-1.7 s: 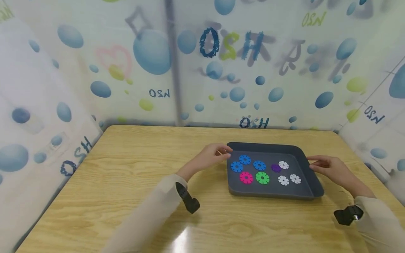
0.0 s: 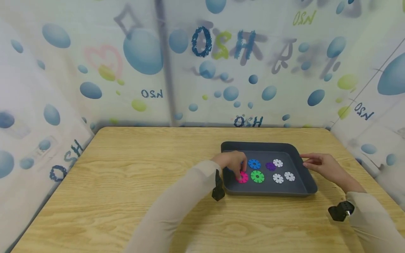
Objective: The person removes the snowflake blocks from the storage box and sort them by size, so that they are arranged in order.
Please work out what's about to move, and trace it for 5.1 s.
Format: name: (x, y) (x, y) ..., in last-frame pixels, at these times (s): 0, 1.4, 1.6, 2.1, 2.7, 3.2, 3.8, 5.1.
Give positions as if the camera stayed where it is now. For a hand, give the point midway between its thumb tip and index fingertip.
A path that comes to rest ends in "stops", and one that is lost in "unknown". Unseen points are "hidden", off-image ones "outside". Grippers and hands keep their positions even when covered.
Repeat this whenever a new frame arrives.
pink snowflake block: (242, 177) (233, 166) (221, 161) (209, 165) stops
left hand: (239, 176) (230, 162) (218, 157) (205, 161) (206, 164) (206, 165) (210, 159) (231, 164)

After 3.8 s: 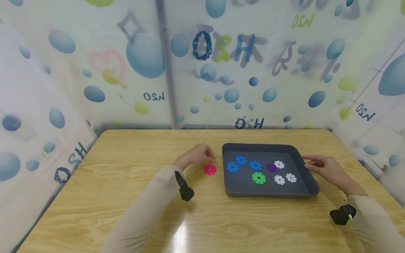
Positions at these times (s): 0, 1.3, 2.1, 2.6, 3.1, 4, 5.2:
blue snowflake block: (232, 167) (232, 167) (234, 168) (234, 169) (233, 168) (233, 166) (196, 169)
left hand: (211, 161) (232, 165) (230, 168) (230, 168) (230, 165) (228, 163) (192, 166)

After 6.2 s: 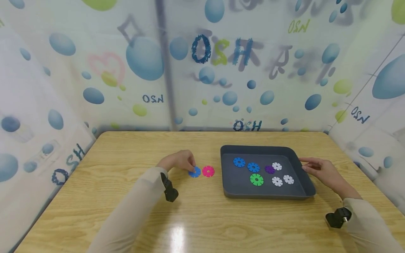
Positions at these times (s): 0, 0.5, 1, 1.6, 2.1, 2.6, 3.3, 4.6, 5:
green snowflake block: (256, 180) (256, 180) (256, 180) (256, 180) (257, 180) (257, 180) (255, 176) (204, 167) (184, 169)
left hand: (190, 169) (199, 166) (226, 166) (249, 175) (254, 179) (253, 179) (251, 172) (201, 162) (180, 166)

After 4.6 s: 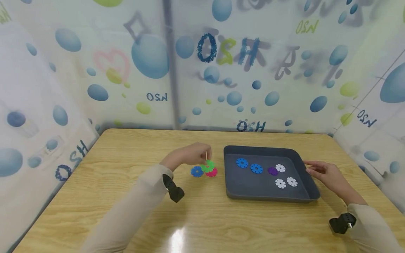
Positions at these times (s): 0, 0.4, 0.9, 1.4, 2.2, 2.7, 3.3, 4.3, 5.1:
green snowflake block: (208, 167) (187, 168) (182, 170) stops
left hand: (204, 162) (183, 165) (178, 166) (177, 167) (201, 160) (226, 156) (240, 161) stops

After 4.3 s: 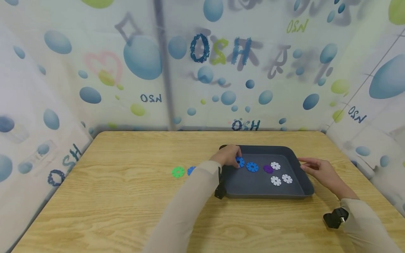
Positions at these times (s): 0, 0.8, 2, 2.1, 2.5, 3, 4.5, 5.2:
blue snowflake block: (239, 162) (238, 163) (217, 168) (211, 168) (184, 167) (166, 171) stops
left hand: (237, 162) (236, 159) (213, 164) (208, 164) (182, 164) (162, 167) (168, 163) (215, 162)

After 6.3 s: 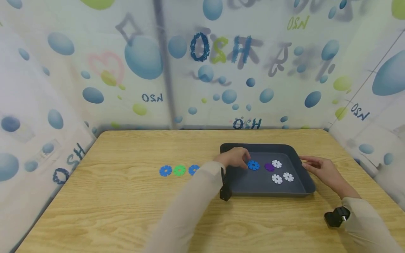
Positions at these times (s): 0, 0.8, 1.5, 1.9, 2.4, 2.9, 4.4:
blue snowflake block: (254, 165) (255, 165) (253, 165) (252, 165) (249, 165) (237, 162) (153, 171)
left hand: (245, 164) (251, 165) (249, 166) (248, 163) (247, 163) (233, 159) (148, 167)

